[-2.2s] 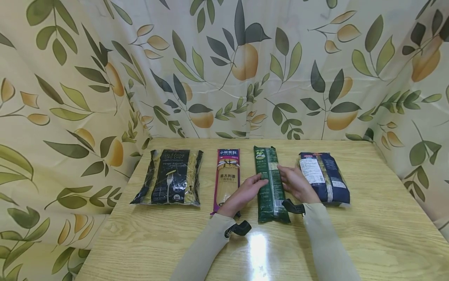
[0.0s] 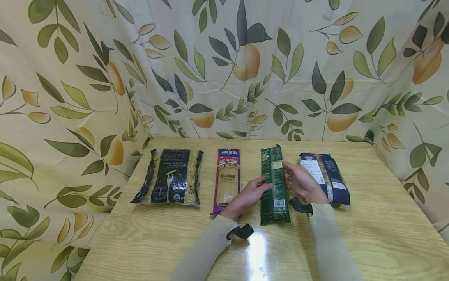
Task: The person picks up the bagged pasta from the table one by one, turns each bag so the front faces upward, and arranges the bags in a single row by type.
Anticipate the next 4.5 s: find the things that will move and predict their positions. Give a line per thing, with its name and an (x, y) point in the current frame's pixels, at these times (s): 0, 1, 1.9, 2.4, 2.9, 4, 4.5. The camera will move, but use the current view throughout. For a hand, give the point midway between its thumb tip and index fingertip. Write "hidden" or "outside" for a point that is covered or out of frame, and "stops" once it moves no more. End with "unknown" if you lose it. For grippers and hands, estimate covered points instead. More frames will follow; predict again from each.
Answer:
green spaghetti bag: (274, 184) (273, 183) (265, 182) stops
right hand: (285, 162) (282, 160) (274, 162) (270, 165) (272, 164) (279, 165) (279, 166)

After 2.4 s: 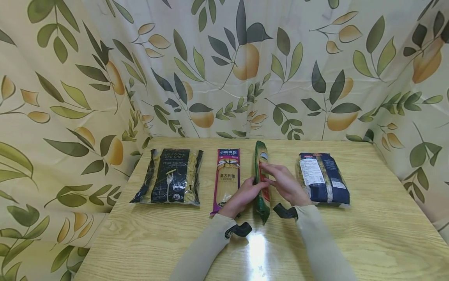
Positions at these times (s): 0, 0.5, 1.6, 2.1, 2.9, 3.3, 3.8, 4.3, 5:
right hand: (270, 164) (272, 164) (278, 164) (278, 166) (273, 171) (273, 170) (275, 168) (278, 166) (279, 166)

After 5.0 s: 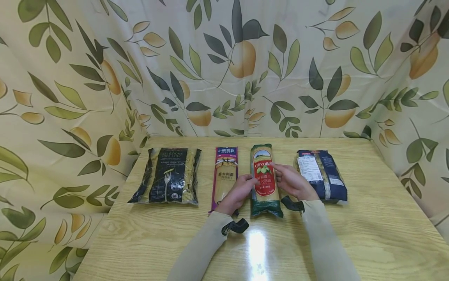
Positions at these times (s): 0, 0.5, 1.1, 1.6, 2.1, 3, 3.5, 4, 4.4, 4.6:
left hand: (267, 180) (267, 180) (268, 181) (268, 181) (268, 180) (260, 171) (263, 167) (276, 167) (284, 166) (288, 167)
right hand: (276, 164) (277, 164) (278, 164) (278, 164) (279, 162) (292, 153) (309, 149) (335, 148) (350, 152) (355, 156)

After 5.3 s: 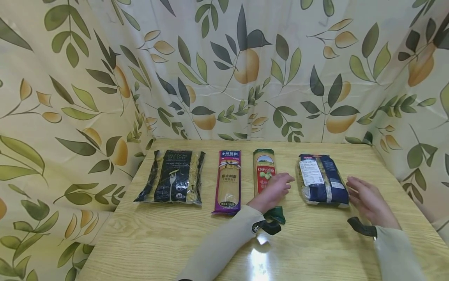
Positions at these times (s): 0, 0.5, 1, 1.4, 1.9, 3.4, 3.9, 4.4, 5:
blue Agnesi pasta bag: (323, 180) (323, 180) (323, 180) (323, 181) (323, 184) (331, 187) (338, 186) (341, 185) (338, 182)
left hand: (301, 178) (308, 182) (315, 187) (314, 187) (313, 189) (322, 193) (328, 196) stops
right hand: (358, 176) (355, 180) (354, 181) (352, 182) (346, 183) unknown

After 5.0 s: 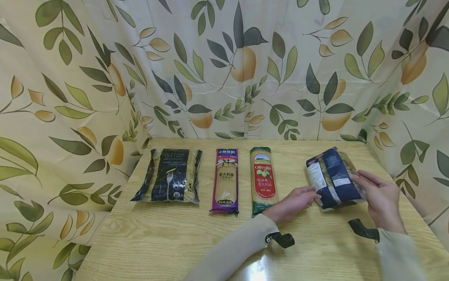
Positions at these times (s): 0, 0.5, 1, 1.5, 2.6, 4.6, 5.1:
blue Agnesi pasta bag: (334, 179) (327, 178) (319, 177) (315, 176) (303, 176) stops
left hand: (326, 193) (322, 188) (318, 182) (315, 179) (309, 175) (309, 177) (309, 180)
right hand: (360, 173) (345, 171) (333, 170) (326, 169) (310, 176) (324, 180) unknown

